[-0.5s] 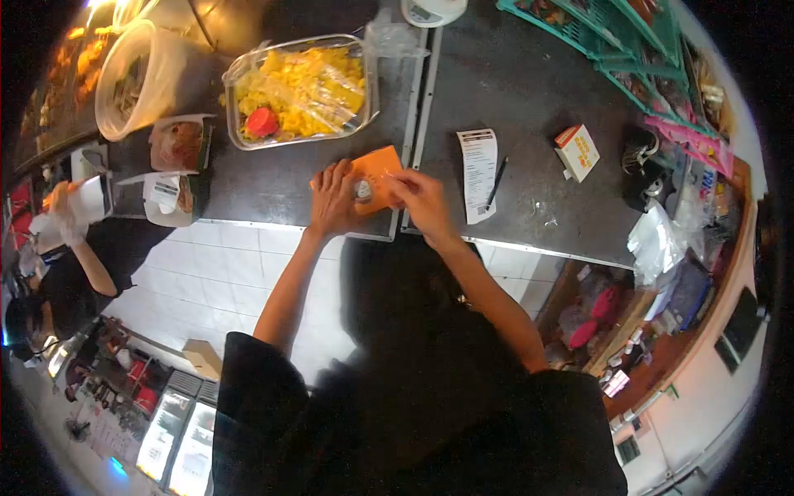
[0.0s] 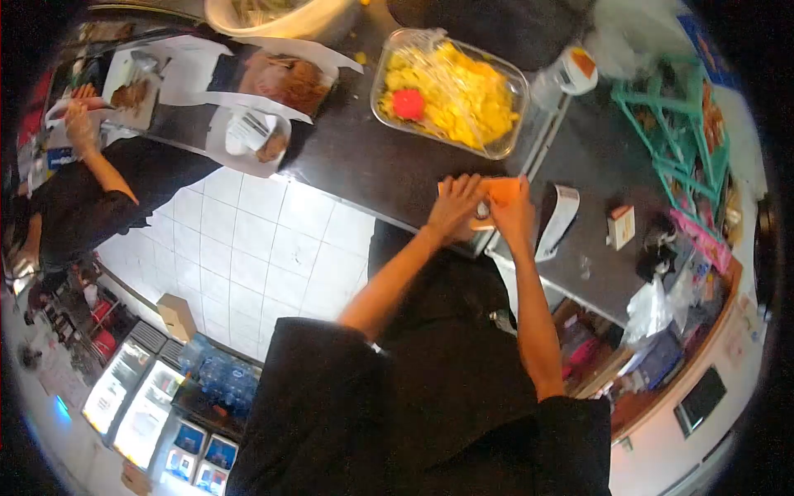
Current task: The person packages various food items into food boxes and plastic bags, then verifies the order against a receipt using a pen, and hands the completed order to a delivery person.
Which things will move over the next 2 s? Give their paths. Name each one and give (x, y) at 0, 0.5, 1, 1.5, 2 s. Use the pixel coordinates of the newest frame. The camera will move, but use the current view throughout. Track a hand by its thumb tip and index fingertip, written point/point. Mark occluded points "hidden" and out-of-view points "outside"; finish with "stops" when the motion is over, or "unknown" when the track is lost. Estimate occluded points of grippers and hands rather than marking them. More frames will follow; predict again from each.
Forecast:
orange food box with logo: (486, 201) (452, 205) stops
open food box with fried chicken and rice: (288, 82) (289, 76) (336, 149) (371, 177) (370, 175)
left hand: (474, 228)/(483, 187) (325, 183)/(312, 179) (280, 206)/(283, 197) (343, 220)/(336, 211) (330, 208)/(326, 202)
right hand: (493, 192)/(516, 175) (311, 58)/(317, 49) (370, 183)/(380, 146) (400, 153)/(412, 150) (386, 143)/(385, 141)

